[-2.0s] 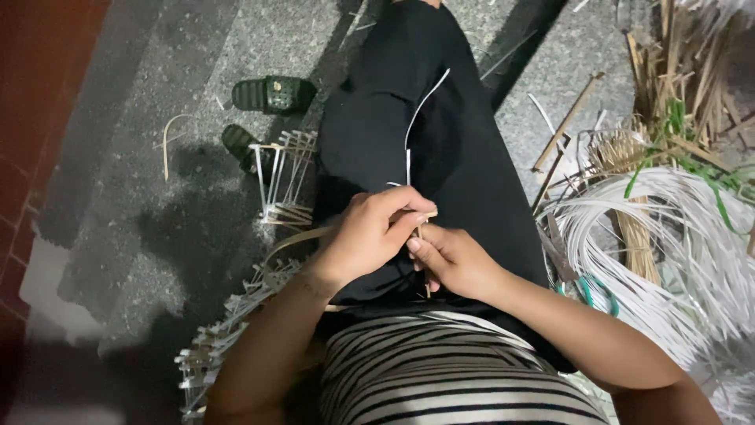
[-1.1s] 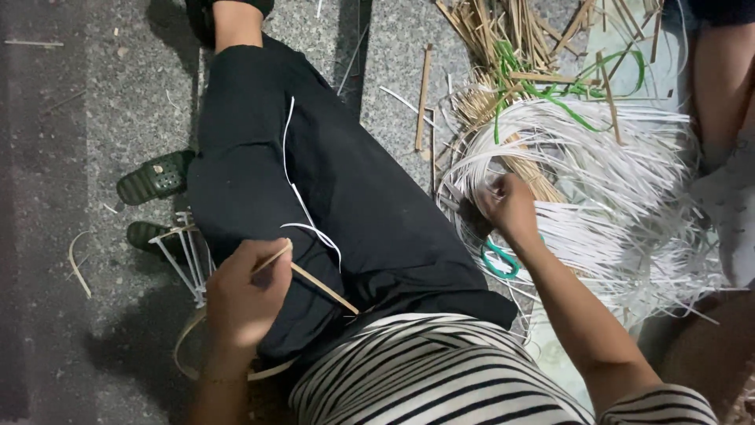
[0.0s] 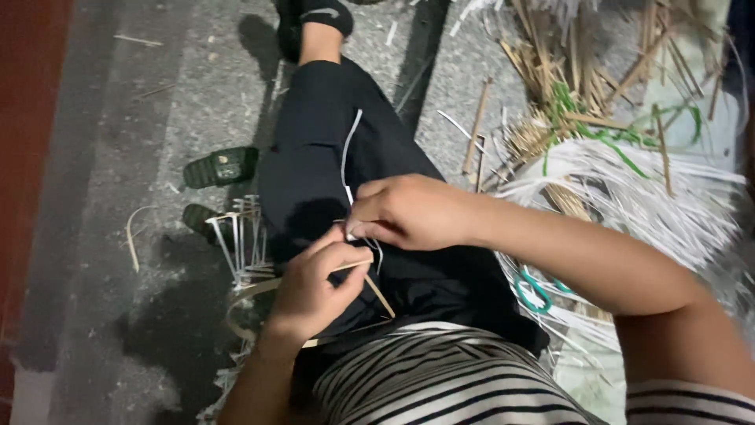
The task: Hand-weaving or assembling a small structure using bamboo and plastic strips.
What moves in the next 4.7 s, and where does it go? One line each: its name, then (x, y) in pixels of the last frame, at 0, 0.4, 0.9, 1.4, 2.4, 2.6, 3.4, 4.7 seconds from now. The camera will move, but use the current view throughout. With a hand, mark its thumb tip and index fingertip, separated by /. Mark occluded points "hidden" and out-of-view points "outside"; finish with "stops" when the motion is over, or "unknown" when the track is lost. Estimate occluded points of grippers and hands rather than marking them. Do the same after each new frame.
curved bamboo strip frame with cross stick: (363, 267) (369, 255) (327, 245) (335, 236) (340, 240) (337, 242) (341, 243) (347, 245)
long white plastic strip: (353, 233) (373, 227) (404, 203) (374, 169) (369, 156) (324, 131) (363, 156) (347, 161)
left hand: (363, 260)/(360, 246) (369, 251)/(368, 242) (332, 245)/(332, 239) (342, 236)/(336, 224) (349, 239)/(348, 227) (345, 241)/(342, 228) (350, 235)/(342, 233) (347, 242)/(351, 235)
right hand: (374, 226)/(365, 221) (404, 214)/(394, 207) unknown

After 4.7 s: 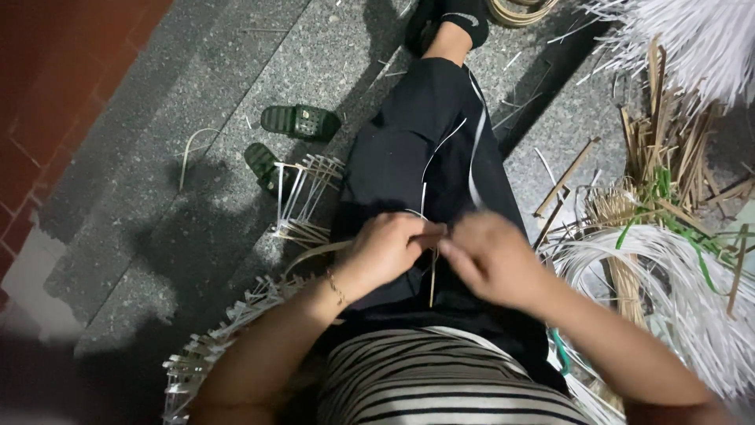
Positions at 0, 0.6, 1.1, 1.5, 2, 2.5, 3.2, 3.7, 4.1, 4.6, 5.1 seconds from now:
curved bamboo strip frame with cross stick: (434, 241) (440, 251) (422, 243) (414, 227) (412, 222) (424, 228) (438, 243) (415, 230) (424, 236) (426, 235) (431, 194)
long white plastic strip: (474, 165) (457, 162) (462, 163) (440, 147) (451, 154) (490, 227) (467, 167) (485, 212) (464, 293) (472, 223) (492, 175)
left hand: (436, 239)/(441, 234) (434, 246)/(435, 244) (417, 236)/(418, 233) (407, 220)/(408, 215) (403, 219)/(410, 216) (426, 222)/(421, 219) (432, 243)/(434, 237) (418, 235)/(419, 225) (418, 232)/(420, 227) (431, 236)/(423, 226) (428, 196)/(431, 197)
right hand: (442, 250)/(454, 251) (448, 238)/(455, 241) (412, 243)/(409, 253) (409, 249)/(405, 237) (416, 248)/(409, 237) (716, 268)/(718, 261) (427, 203)/(437, 216) (428, 285)/(414, 263) (437, 214)/(433, 247) (497, 213)/(485, 218) (502, 230)/(491, 187)

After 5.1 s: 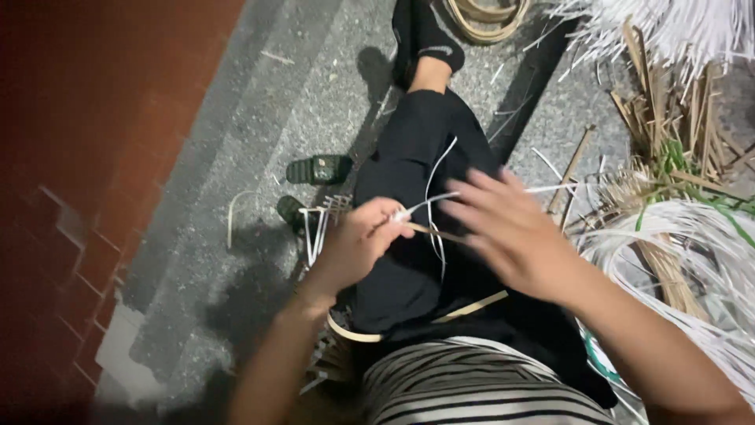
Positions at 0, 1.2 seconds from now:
curved bamboo strip frame with cross stick: (403, 223) (377, 255)
long white plastic strip: (454, 195) (482, 239)
left hand: (400, 225)/(405, 226) (371, 258)/(375, 260)
right hand: (472, 242)/(449, 206) (383, 241)/(379, 244)

